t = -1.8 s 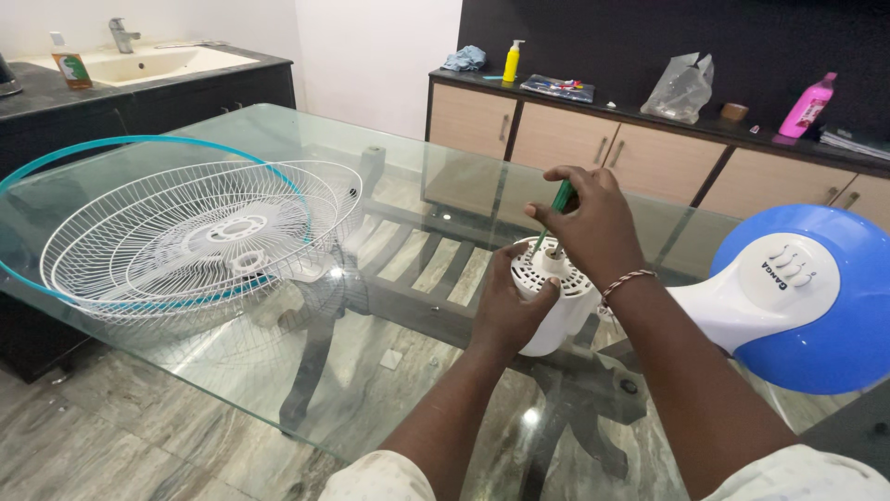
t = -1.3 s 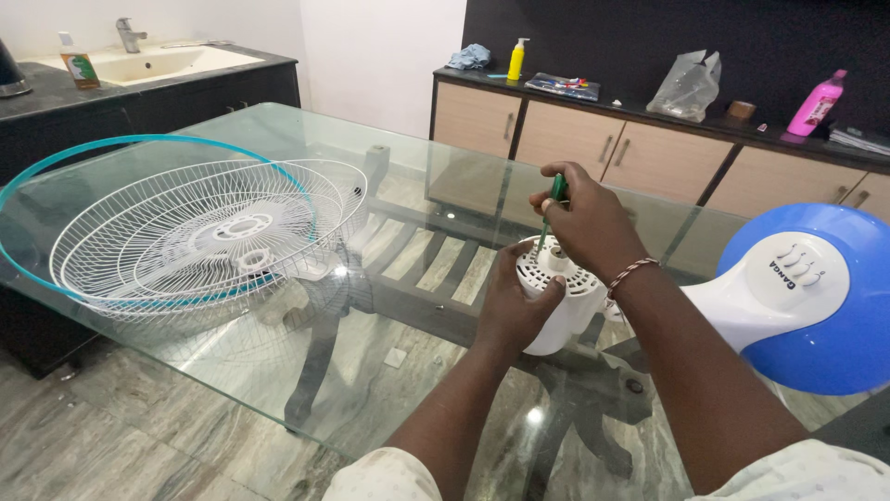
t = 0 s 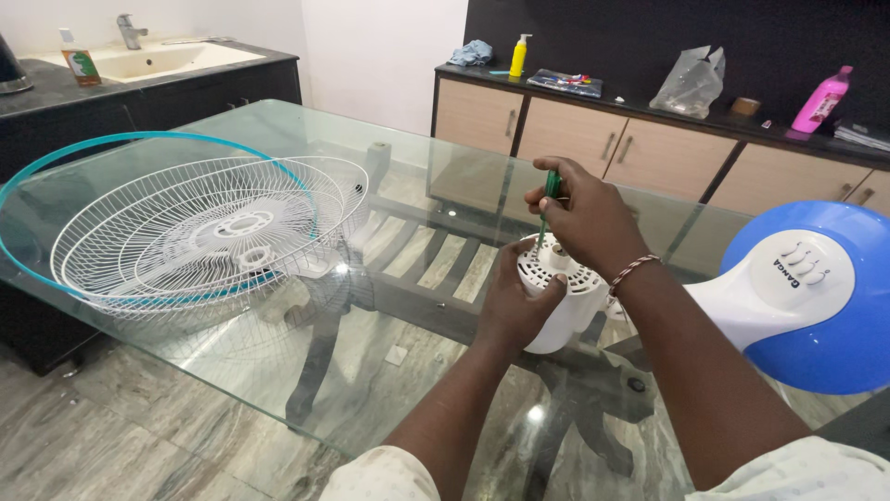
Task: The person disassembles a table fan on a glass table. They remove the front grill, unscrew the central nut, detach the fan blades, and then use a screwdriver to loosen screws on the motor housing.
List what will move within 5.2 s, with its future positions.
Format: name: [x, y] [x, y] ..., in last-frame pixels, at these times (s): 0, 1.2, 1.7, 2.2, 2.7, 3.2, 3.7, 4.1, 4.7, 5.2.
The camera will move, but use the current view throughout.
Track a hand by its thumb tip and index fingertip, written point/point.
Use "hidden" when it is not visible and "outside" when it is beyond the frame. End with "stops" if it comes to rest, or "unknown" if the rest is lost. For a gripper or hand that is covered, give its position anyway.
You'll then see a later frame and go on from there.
green-handled screwdriver: [548, 202] [557, 209] [549, 212] [562, 206] [564, 207] [576, 212] [559, 203] stops
left hand: [562, 281]/[529, 244] [561, 282]/[529, 246] [562, 282]/[528, 246] [562, 280]/[530, 242] [534, 246]/[524, 228] [604, 182]/[604, 166] [574, 180]/[571, 170] [587, 195]/[552, 180] [578, 188]/[546, 178] [576, 187]/[558, 171]
right hand: [544, 201]/[534, 165] [550, 204]/[565, 147] [541, 207]/[542, 201] [557, 203]/[557, 181] [555, 186]/[553, 182] [573, 210]/[596, 181] [565, 229]/[558, 217] [564, 237]/[555, 234] [562, 233]/[553, 228] [561, 232]/[550, 228]

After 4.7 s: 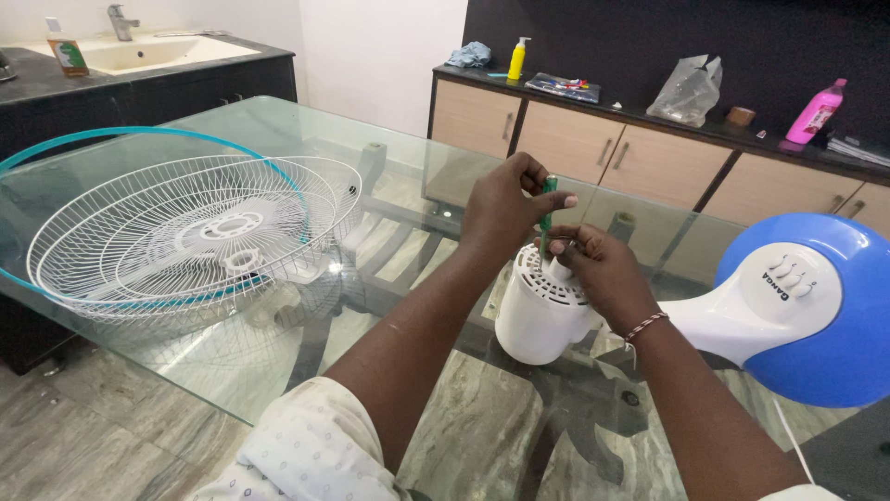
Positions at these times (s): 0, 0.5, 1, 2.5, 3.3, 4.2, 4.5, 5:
green-handled screwdriver: [547, 216] [551, 217] [540, 196] [543, 258] [540, 255] [531, 253] [532, 248] [541, 249]
left hand: [573, 202]/[541, 191] [571, 201]/[553, 184] [556, 174]/[545, 172] [526, 282]/[526, 264] [522, 272]/[525, 256] [527, 273]/[514, 263] [520, 272]/[522, 259] [521, 271]/[523, 250]

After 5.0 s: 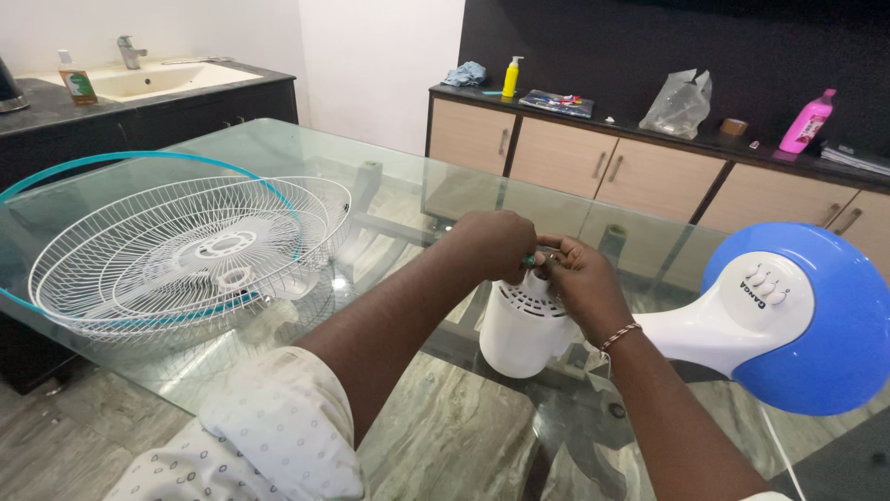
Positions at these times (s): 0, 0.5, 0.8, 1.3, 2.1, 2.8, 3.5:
green-handled screwdriver: [528, 260] [524, 267] [522, 261] [502, 259] [502, 238] [550, 227] [544, 228]
left hand: [510, 283]/[511, 262] [511, 293]/[504, 275] [516, 286]/[504, 272] [515, 273]/[508, 266] [509, 162]/[529, 196] [510, 193]/[528, 213] [474, 240]/[516, 266]
right hand: [538, 259]/[530, 246] [534, 259]/[529, 244] [534, 258]/[528, 243] [533, 262]/[530, 248] [551, 228]/[546, 222] [540, 242]/[545, 232] [532, 246]/[537, 229]

